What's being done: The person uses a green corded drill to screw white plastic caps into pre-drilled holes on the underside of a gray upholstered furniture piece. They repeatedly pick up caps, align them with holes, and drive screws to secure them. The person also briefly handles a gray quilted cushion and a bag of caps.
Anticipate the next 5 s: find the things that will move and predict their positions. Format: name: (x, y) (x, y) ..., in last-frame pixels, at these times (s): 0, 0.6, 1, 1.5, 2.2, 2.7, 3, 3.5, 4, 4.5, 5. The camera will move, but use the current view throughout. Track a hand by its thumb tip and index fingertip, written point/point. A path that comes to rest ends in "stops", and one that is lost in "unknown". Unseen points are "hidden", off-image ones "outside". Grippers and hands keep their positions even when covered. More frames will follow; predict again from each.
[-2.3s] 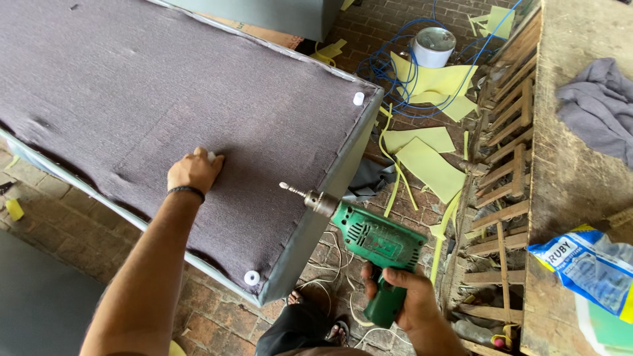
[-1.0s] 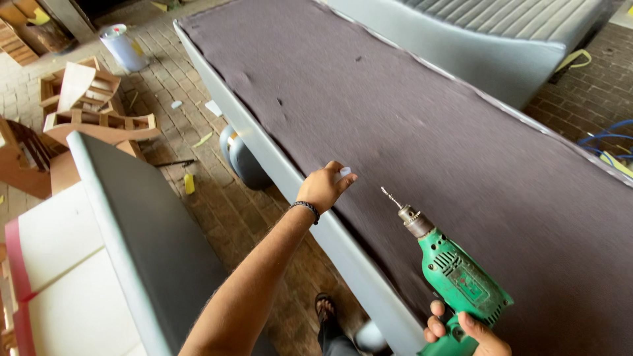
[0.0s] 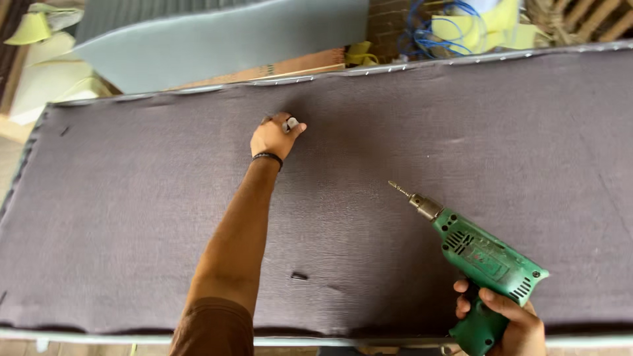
green corded drill: (485, 259) (446, 260) (428, 287) (430, 324) (440, 327) (456, 345) (496, 343) (504, 349) (519, 339) (481, 292) (405, 286)
white plastic cap: hidden hidden hidden hidden hidden hidden (305, 267) (314, 274) (335, 294) (347, 299) (351, 298)
white plastic cap: (292, 124) (283, 155) stops
black screw: (299, 277) (274, 250) (285, 271) (302, 303) (299, 304) (311, 316) (366, 251) (371, 257) (355, 277) (346, 310) (321, 345)
left hand: (305, 126)/(290, 116) (298, 225)/(293, 223) (301, 273)/(302, 271) (304, 253)/(308, 250) (312, 257)/(315, 255) (328, 276)/(329, 255) (373, 340)/(369, 292) (329, 273)/(322, 253) (346, 300)/(343, 278) (350, 302)/(344, 277) (353, 300)/(345, 276)
right hand: (487, 290)/(480, 262) (444, 292)/(437, 264) (430, 322)/(421, 290) outside/(424, 336) outside/(437, 342) outside/(444, 350) outside/(475, 348) outside/(488, 355) outside/(517, 353) (516, 354)/(505, 294) (442, 331)/(419, 278)

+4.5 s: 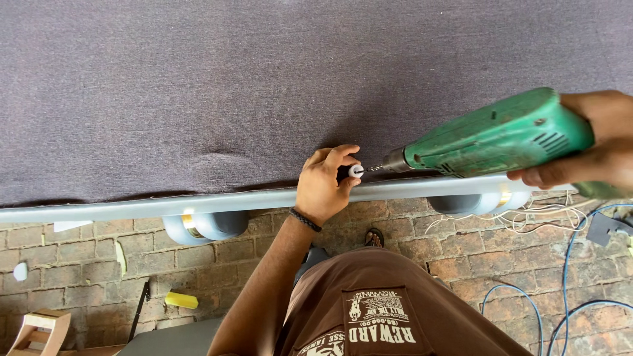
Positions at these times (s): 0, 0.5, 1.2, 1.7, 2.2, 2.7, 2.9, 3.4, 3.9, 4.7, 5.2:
green corded drill: (490, 138) (431, 118) (405, 135) (403, 134) (448, 93) (438, 152) (434, 165) (370, 151) (280, 193) (211, 235) (205, 228)
white plastic cap: (356, 171) (359, 171) (359, 175) (353, 175) (363, 177) (382, 188) (382, 188) hidden hidden hidden hidden
white plastic cap: outside outside outside outside outside outside (311, 4) (207, 125) (60, 257) (89, 227) (80, 215)
left hand: (358, 177)/(354, 148) (360, 176)/(354, 149) (352, 179)/(358, 150) (326, 173)/(327, 131) (368, 185)/(369, 171) (317, 25)/outside (323, 24)/(318, 3) (230, 130)/(217, 118) (89, 232)/(69, 225) (103, 225)/(94, 214) (102, 232)/(98, 229)
right hand: (521, 181)/(510, 139) (472, 144)/(443, 112) (462, 137)/(403, 124) (453, 150)/(402, 116) (464, 130)/(452, 102) (431, 185)/(423, 167) (426, 197)/(416, 184) (381, 180)/(364, 164) (302, 222)/(285, 207) (216, 271)/(213, 242) (213, 262)/(205, 237)

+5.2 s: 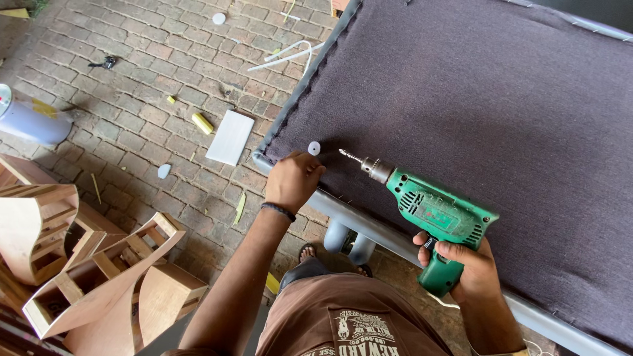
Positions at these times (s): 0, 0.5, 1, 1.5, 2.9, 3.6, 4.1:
green corded drill: (440, 213) (370, 215) (316, 232) (336, 233) (318, 125) (273, 106) (269, 105)
white plastic cap: (314, 148) (301, 147) (289, 145) (276, 144) (268, 140) (269, 135) (262, 135)
black screw: hidden (256, 124) (232, 116) (283, 118) (251, 127) hidden hidden
left hand: (322, 170)/(316, 166) (287, 133)/(290, 131) (271, 127)/(275, 129) (283, 154)/(285, 137) (277, 150)/(273, 138) (281, 150)/(276, 137) (264, 146)/(279, 120)
right hand: (440, 246)/(428, 220) (357, 246)/(362, 223) (290, 257)/(311, 238) (308, 261)/(333, 235) (307, 163)/(338, 113) (278, 125)/(289, 99) (276, 125)/(276, 101)

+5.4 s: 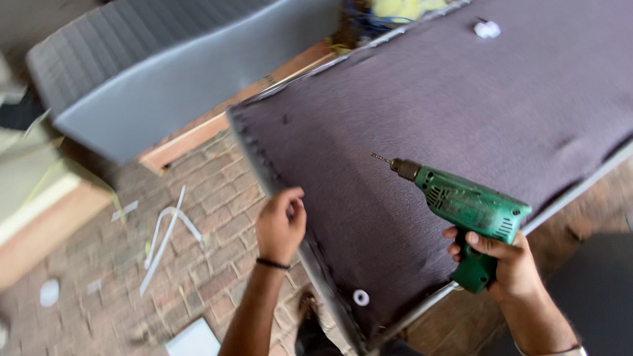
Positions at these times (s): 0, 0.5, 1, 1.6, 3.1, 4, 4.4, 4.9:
green corded drill: (470, 206) (482, 267) (600, 254) (549, 169) (473, 251) (352, 211) (321, 238) (380, 245)
white plastic cap: (482, 30) (482, 30) (482, 30) (425, 48) (294, 164) (336, 195) stops
black screw: (285, 120) hidden hidden hidden hidden hidden (298, 131) (295, 148)
left hand: (298, 202)/(297, 191) (277, 135)/(279, 116) (456, 139)/(446, 131) (429, 56)/(414, 49) (286, 174)/(285, 159) (295, 132)/(300, 129) (306, 128)/(308, 128) (301, 144)/(303, 143)
right hand: (467, 234)/(459, 213) (463, 292)/(466, 273) (594, 283)/(570, 259) (542, 190)/(529, 180) (460, 284)/(466, 256) (332, 250)/(374, 201) (291, 265)/(337, 235) (364, 291)/(375, 260)

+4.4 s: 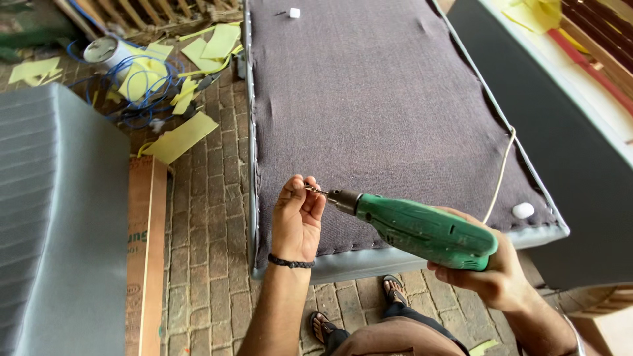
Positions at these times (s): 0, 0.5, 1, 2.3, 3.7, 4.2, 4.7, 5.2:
green corded drill: (425, 230) (453, 188) (435, 175) (380, 146) (328, 192) (333, 185) (552, 118) outside
white plastic cap: (313, 231) (313, 231) (313, 231) (317, 234) (313, 241) (318, 232) (336, 223) (363, 210)
black screw: (305, 187) (319, 199) (314, 207) (323, 228) hidden hidden hidden hidden
left hand: (298, 183)/(300, 181) (313, 197)/(313, 194) (309, 206)/(308, 201) (329, 232)/(315, 227) (319, 239)/(308, 233) (324, 232)/(309, 218) (344, 211)/(341, 201) (613, 210)/(611, 223)
right hand: (439, 274)/(429, 215) (486, 222)/(462, 200) (465, 200)/(435, 177) (422, 158)/(389, 138) (360, 175)/(324, 179) (369, 172)/(332, 174) (550, 163)/(549, 123) outside

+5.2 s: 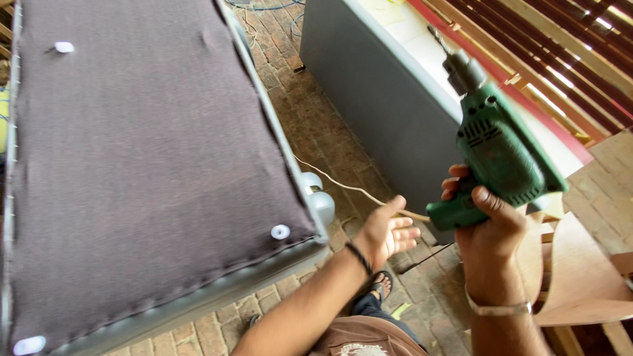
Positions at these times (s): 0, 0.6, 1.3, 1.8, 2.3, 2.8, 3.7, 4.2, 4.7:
green corded drill: (504, 150) (528, 141) (372, 17) (265, 6) outside (122, 25) (123, 33) (119, 34) (114, 30)
white plastic cap: (63, 46) (63, 46) (63, 46) (63, 46) (105, 120) (100, 90) stops
black screw: (48, 50) (48, 50) (48, 50) (48, 50) (48, 50) (48, 50) (103, 46) (104, 56) (103, 58)
left hand: (396, 201)/(403, 210) (466, 129)/(474, 127) (374, 72)/(368, 60) (162, 83)/(142, 88) (117, 143)/(103, 144) (113, 124)/(79, 130) (117, 93)/(111, 87) (116, 100)/(111, 94) (113, 101)/(108, 95)
right hand: (478, 191)/(477, 158) (526, 160)/(511, 147) (378, 33)/(364, 35) outside outside (146, 25)/(127, 27) (148, 26)/(126, 35) (141, 25)/(124, 37) (138, 22)/(119, 34)

